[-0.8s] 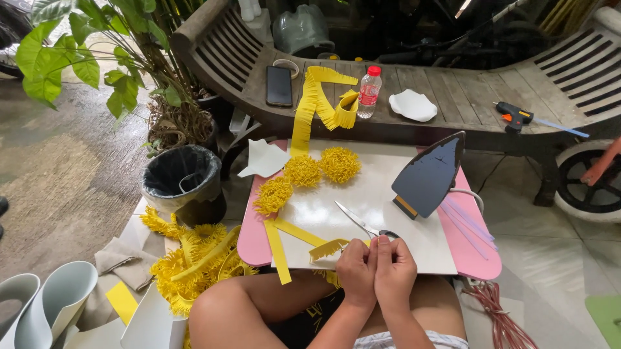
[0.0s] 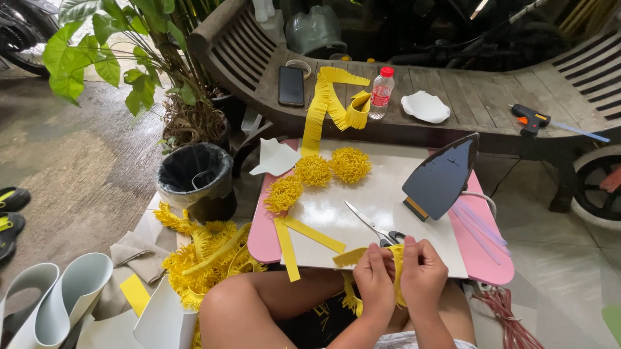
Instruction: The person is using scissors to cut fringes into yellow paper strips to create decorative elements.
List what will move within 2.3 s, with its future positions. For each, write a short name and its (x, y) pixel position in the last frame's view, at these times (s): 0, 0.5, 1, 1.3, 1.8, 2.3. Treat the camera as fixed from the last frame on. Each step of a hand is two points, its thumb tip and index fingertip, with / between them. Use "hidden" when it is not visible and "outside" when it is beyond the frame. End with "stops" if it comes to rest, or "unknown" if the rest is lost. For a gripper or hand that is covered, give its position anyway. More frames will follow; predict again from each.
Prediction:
yellow fringed paper strip: (391, 258) (403, 247) (393, 278) (398, 266) (378, 245) (391, 254)
left hand: (373, 246)/(393, 259) (388, 246)/(405, 262) (373, 248)/(393, 262) (386, 253)/(386, 264) (387, 252)/(379, 266) (388, 261)/(390, 270)
right hand: (408, 243)/(408, 265) (403, 246)/(406, 265) (391, 246)/(397, 262) (415, 237)/(406, 253) (405, 262)/(393, 260) (397, 266)/(399, 277)

